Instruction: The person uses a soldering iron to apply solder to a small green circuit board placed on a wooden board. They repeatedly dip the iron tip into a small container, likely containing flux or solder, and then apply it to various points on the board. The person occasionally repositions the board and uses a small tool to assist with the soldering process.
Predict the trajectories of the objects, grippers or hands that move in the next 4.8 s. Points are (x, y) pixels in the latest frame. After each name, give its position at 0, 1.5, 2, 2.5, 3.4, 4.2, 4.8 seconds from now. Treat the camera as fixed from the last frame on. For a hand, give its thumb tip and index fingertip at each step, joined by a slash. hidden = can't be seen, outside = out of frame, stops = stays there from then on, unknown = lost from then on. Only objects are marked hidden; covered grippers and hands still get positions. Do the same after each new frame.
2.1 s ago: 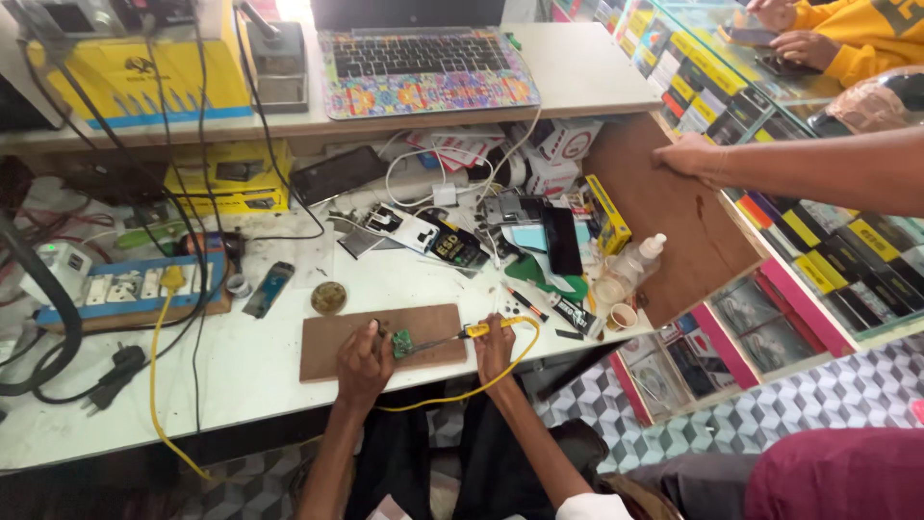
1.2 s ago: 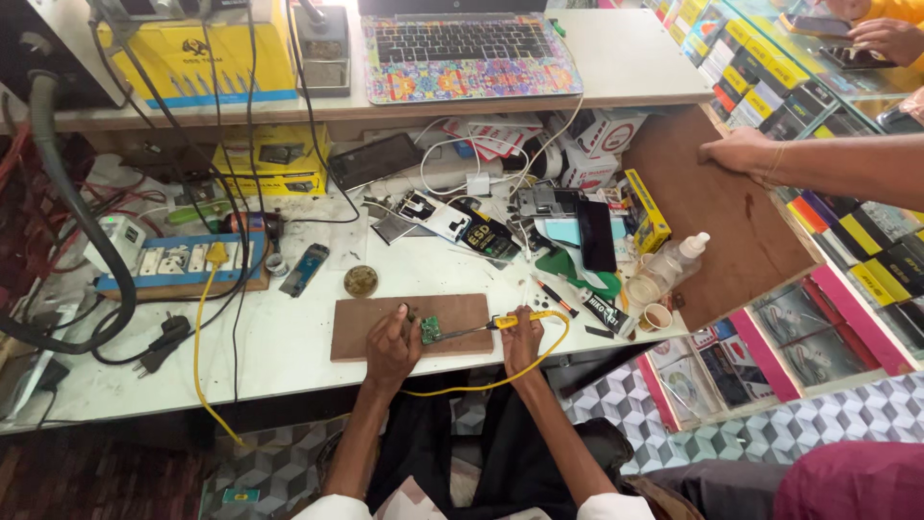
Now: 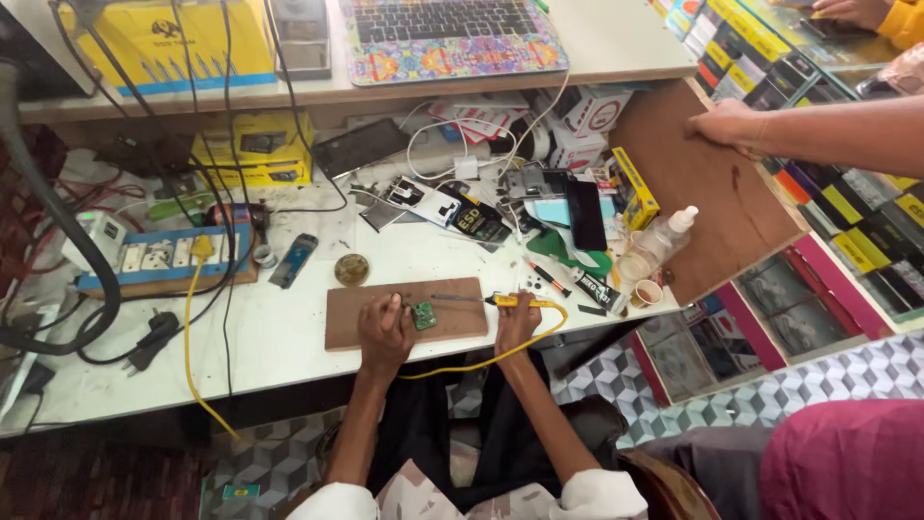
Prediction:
yellow soldering iron: (502, 300) (502, 302) (501, 299) (499, 301) (493, 304) (457, 250) (402, 266)
right hand: (527, 293)/(520, 299) (517, 291)/(514, 297) (518, 289)/(518, 299) (518, 286)/(515, 292) (513, 286)/(506, 297) (475, 239)/(472, 248) (414, 254)/(413, 257)

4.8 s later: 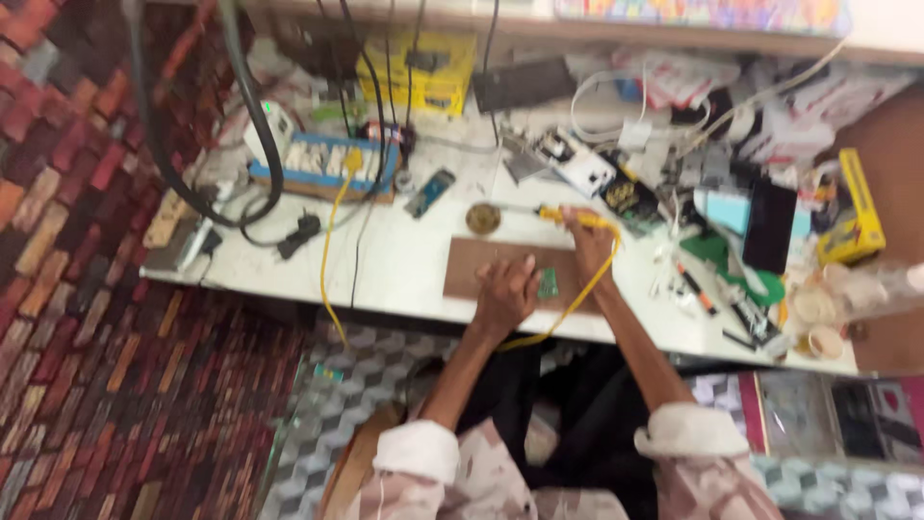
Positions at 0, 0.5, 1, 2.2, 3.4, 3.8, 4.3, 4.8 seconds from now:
yellow soldering iron: (549, 214) (549, 210) (560, 212) (656, 295) (633, 298) (631, 298) (632, 295) (639, 297)
right hand: (567, 205)/(564, 208) (566, 204)/(560, 203) (575, 209)/(569, 208) (695, 296)/(668, 300) (667, 288)/(653, 296) (664, 286)/(647, 295) (665, 287)/(648, 294) (682, 290)/(667, 296)

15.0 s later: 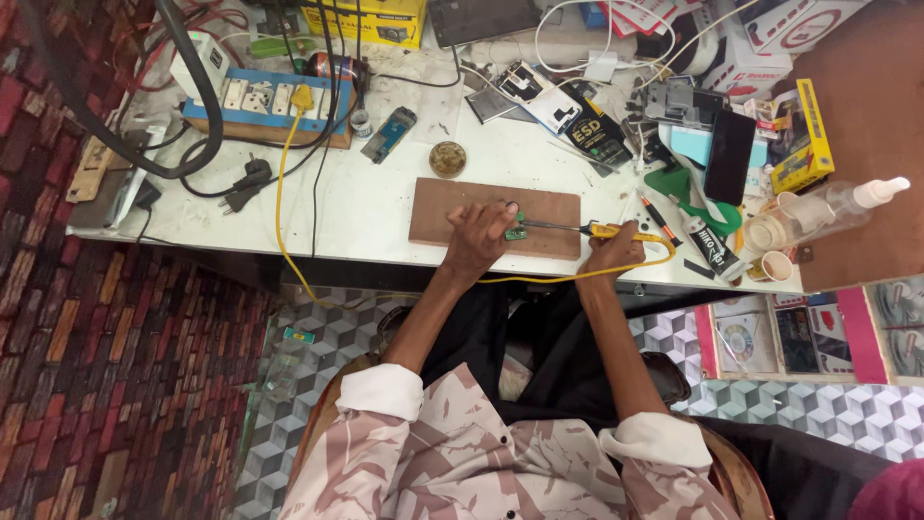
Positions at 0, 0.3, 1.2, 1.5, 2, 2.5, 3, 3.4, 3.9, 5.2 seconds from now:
yellow soldering iron: (599, 230) (606, 234) (600, 236) (595, 253) (597, 240) (598, 238) (616, 229) (611, 225) stops
left hand: (513, 217)/(512, 209) (508, 218)/(513, 209) (503, 221)/(501, 209) (496, 222)/(494, 216) (495, 218)/(490, 206) (495, 216)/(492, 204) (489, 218)/(484, 203) (495, 215)/(491, 199) (489, 223)/(482, 210) (489, 211)/(484, 195)

